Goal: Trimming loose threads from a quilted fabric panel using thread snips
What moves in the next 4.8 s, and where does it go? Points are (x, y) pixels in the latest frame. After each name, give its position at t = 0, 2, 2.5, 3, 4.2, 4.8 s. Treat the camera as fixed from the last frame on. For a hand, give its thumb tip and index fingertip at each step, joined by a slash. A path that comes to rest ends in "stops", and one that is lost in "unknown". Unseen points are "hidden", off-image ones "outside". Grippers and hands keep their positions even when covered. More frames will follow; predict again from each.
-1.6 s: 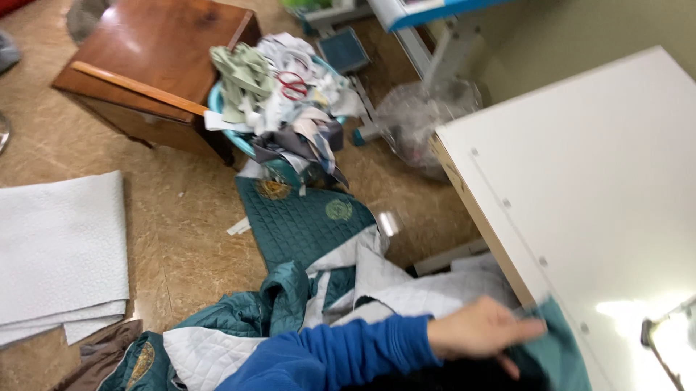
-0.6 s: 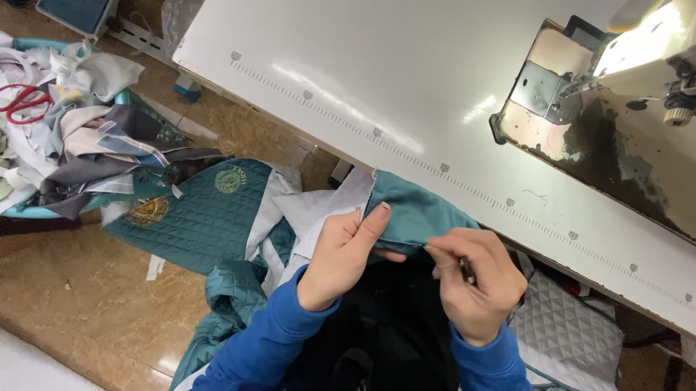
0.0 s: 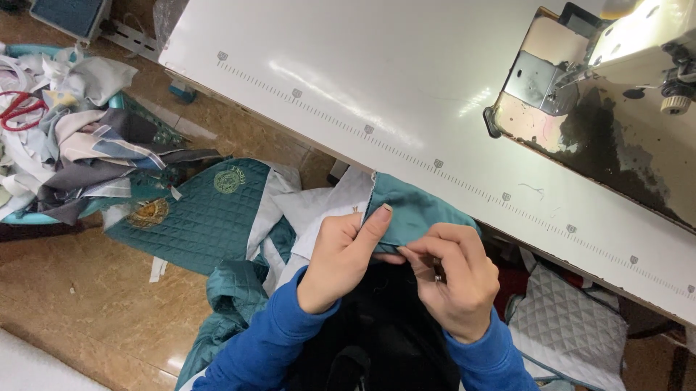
teal and white quilted fabric panel: (413, 213) (352, 210) (338, 226) (409, 304) (405, 251) (409, 256)
metal thread snips: (438, 268) hidden hidden (514, 265) (435, 278) (470, 271)
left hand: (387, 213)/(359, 249) (396, 241)/(429, 231) (392, 256)/(396, 271) (397, 274)/(403, 282) (397, 255)/(386, 270) (396, 258)/(385, 274)

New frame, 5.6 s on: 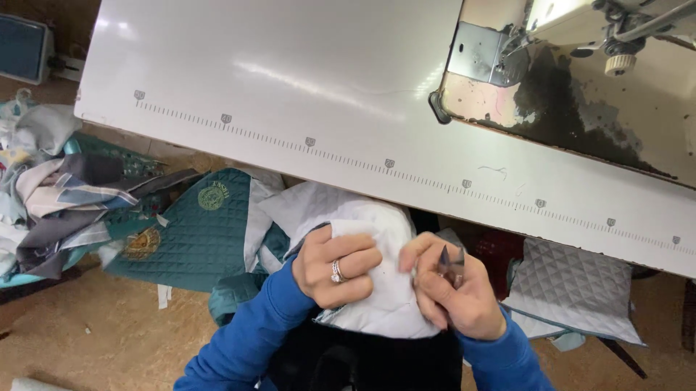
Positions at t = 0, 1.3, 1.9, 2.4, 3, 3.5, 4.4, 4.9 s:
teal and white quilted fabric panel: (383, 272) (406, 216) (407, 217) (404, 219) (425, 238) (394, 284) stops
metal thread snips: (452, 267) (423, 259) (449, 278) (467, 267) (508, 291) (443, 276) (443, 272) (459, 275)
left hand: (373, 269)/(354, 283) (394, 198)/(394, 179) (396, 199)/(407, 200) (394, 207)/(404, 196) (437, 270)/(399, 250) (385, 246)/(361, 273) (388, 255)/(369, 275) (387, 248)/(368, 266)
right hand: (424, 274)/(429, 287) (419, 265)/(418, 215) (408, 259)/(423, 236) (443, 244)/(449, 250) (463, 282)/(481, 267) (441, 288)/(418, 239) (414, 282)/(411, 231) (427, 269)/(432, 282)

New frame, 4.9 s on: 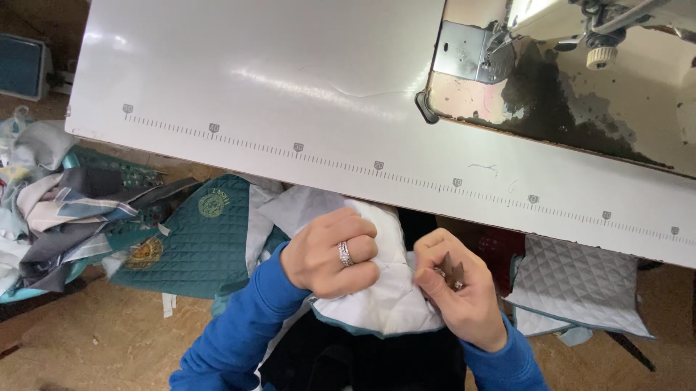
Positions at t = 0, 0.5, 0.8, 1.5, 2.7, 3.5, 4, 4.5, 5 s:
teal and white quilted fabric panel: (387, 280) (408, 261) (398, 205) (382, 215) (397, 221) (402, 270) (372, 274) (366, 269) (365, 269)
metal thread snips: (451, 274) (471, 323) (465, 272) (421, 265) (453, 281) (494, 283) (420, 274) (408, 281) (406, 281)
left hand: (377, 249)/(359, 268) (365, 197)/(371, 224) (396, 211)/(400, 186) (397, 224)/(409, 198) (391, 223)/(367, 230) (397, 263)/(391, 259) (375, 287)/(359, 289) (372, 297)/(361, 293) (375, 299)/(365, 289)
right hand: (419, 269)/(425, 281) (430, 335)/(441, 350) (456, 275)/(447, 232) (418, 271)/(424, 214) (430, 253)/(438, 258) (445, 266)/(449, 262) (412, 287)/(387, 239) (404, 291)/(379, 242) (401, 291)/(374, 242)

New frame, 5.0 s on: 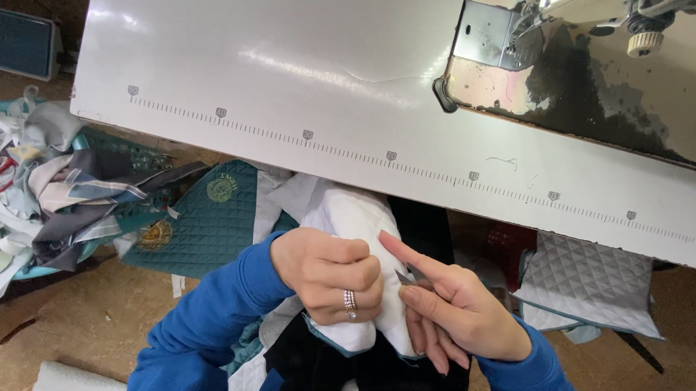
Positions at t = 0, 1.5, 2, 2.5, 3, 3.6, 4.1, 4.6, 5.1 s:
teal and white quilted fabric panel: (372, 266) (385, 270) (363, 226) (357, 229) (361, 232) (384, 231) (394, 219) (374, 299) (368, 276)
metal thread snips: (414, 279) (494, 340) (418, 271) (409, 270) (446, 289) (442, 301) (473, 265) (497, 245) (417, 282)
left hand: (381, 298)/(371, 287) (368, 204)/(354, 200) (378, 222)/(389, 209) (381, 227)/(391, 215) (387, 230)/(389, 228) (385, 219)/(377, 223) (417, 290)/(454, 191) (383, 271)/(352, 288) (384, 291)/(375, 293)
right hand: (409, 290)/(382, 237) (456, 347)/(462, 363) (418, 283)/(413, 226) (406, 277)/(407, 221) (396, 272)/(414, 243) (417, 281)/(411, 289) (411, 275)/(442, 223) (487, 257)/(483, 200) (416, 288)/(394, 239)

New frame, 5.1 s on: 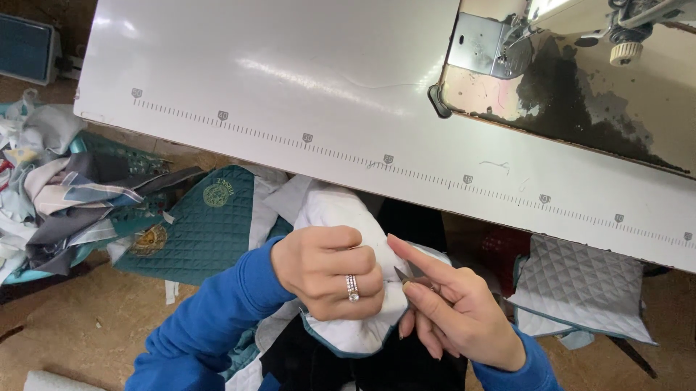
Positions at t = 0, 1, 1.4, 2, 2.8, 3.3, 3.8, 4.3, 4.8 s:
teal and white quilted fabric panel: (368, 272) (368, 266) (374, 266) (371, 273) (371, 273) (399, 262) (363, 213) (346, 227) (345, 227)
metal thread snips: (414, 279) (437, 266) (448, 256) (467, 250) (446, 270) (483, 294) (425, 283) (379, 272) (417, 281)
left hand: (383, 285)/(374, 288) (383, 277)/(372, 281) (383, 265)/(371, 267) (363, 269)/(351, 274) (370, 269)/(356, 276) (372, 209)/(366, 212) (370, 209)/(370, 182) (365, 220)/(345, 228) (366, 220)/(337, 232)
right hand: (413, 285)/(392, 239) (405, 271)/(398, 235) (421, 238)/(421, 250) (437, 249)/(432, 260) (412, 262)/(418, 274) (453, 287)/(458, 303) (412, 287)/(407, 236) (377, 276)/(383, 214) (374, 270)/(401, 218)

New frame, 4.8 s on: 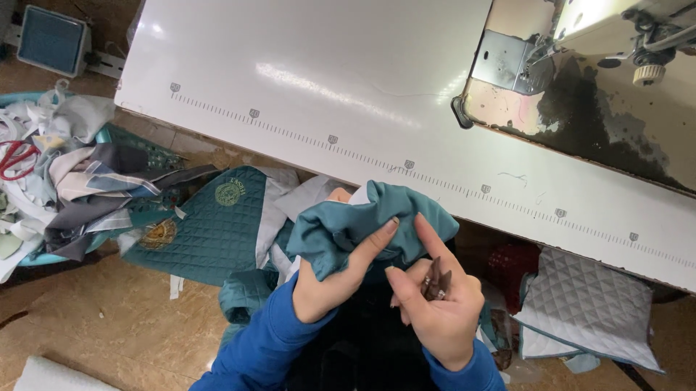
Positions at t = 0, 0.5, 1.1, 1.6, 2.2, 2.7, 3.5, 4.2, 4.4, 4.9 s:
teal and white quilted fabric panel: (370, 224) (371, 222) (401, 216) (393, 273) (386, 265) (389, 272) (404, 242) (372, 217) stops
metal thread snips: (436, 282) (446, 285) (505, 284) (503, 257) (427, 284) (467, 289) (511, 304) (414, 268) (413, 266) (454, 278)
left hand: (391, 219)/(362, 229) (389, 206)/(368, 205) (440, 243)/(424, 203) (398, 269)/(384, 273) (401, 283)/(390, 287) (406, 282)/(392, 287) (373, 194)/(372, 207) (396, 222)/(406, 206) (396, 223)/(406, 206) (404, 226)/(424, 206)
right hand: (394, 269)/(422, 220) (421, 256)/(426, 261) (450, 283)/(472, 269) (492, 264)/(473, 224) (422, 290)/(406, 242) (428, 265)/(430, 262) (467, 299)/(464, 306) (417, 275)/(417, 231) (416, 276)/(419, 231) (404, 259)/(423, 234)

